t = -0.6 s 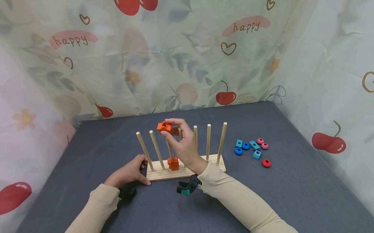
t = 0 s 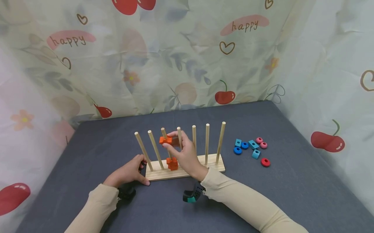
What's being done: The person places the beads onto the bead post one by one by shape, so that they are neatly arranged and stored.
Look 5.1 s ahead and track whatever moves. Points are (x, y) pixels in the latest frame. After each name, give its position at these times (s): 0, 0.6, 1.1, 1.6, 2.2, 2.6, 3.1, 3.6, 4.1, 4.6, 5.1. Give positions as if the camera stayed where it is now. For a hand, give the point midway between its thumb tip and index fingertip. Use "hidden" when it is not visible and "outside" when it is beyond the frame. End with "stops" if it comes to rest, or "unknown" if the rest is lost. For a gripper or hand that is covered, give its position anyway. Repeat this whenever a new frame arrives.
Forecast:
orange cross-shaped bead: (166, 140) (170, 154) stops
right hand: (167, 140) (171, 153) (171, 155) (172, 157) (181, 162) (189, 164) (210, 144) (244, 118) (230, 136) (233, 146) (233, 149)

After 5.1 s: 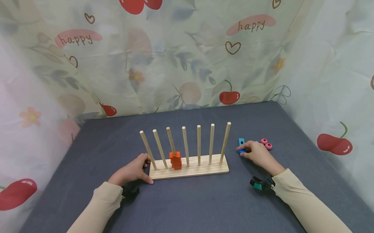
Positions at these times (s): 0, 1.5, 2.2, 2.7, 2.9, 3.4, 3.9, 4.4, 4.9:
round blue bead: (242, 151) (243, 114) (219, 113) (201, 115) (197, 116) (190, 119) (187, 122) (183, 125) (183, 128)
right hand: (237, 150) (238, 115) (216, 114) (199, 115) (194, 116) (187, 119) (184, 122) (181, 126) (183, 127)

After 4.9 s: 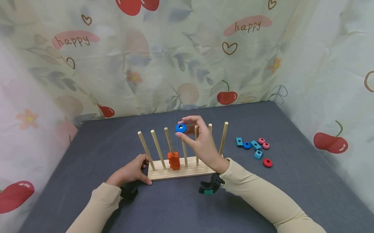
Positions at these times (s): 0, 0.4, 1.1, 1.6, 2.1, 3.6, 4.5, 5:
round blue bead: (181, 128) (182, 135) (185, 151) (186, 158) (186, 160) (187, 165) stops
right hand: (181, 127) (182, 133) (183, 148) (186, 156) (186, 158) (187, 161) (197, 166) (215, 165)

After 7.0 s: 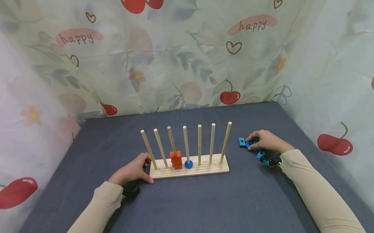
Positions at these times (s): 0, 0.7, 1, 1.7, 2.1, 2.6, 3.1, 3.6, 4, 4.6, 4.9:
round blue bead: (249, 144) (251, 133) (251, 126) (244, 110) (230, 111) (204, 118) (188, 123) (184, 126) (184, 129) (185, 138) (187, 146)
right hand: (244, 144) (247, 133) (246, 126) (240, 109) (229, 111) (204, 120) (187, 125) (183, 126) (183, 129) (185, 137) (186, 144)

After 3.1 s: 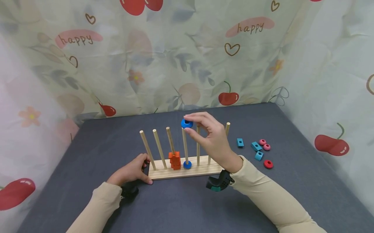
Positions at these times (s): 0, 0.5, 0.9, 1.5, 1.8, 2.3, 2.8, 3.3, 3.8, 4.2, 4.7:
round blue bead: (187, 124) (183, 126) (183, 129) (184, 138) (185, 147) (186, 157) (187, 161) stops
right hand: (186, 125) (181, 127) (182, 129) (184, 137) (185, 144) (186, 154) (187, 159) stops

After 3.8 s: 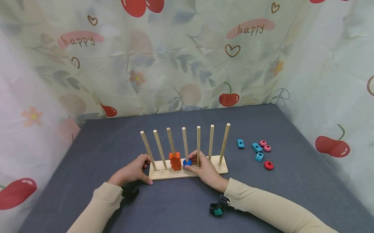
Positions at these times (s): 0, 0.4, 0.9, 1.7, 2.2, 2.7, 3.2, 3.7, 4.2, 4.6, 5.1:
right hand: (187, 161) (187, 161) (187, 160) (209, 164) (246, 146) (265, 148) (269, 157) (265, 161) (263, 163) stops

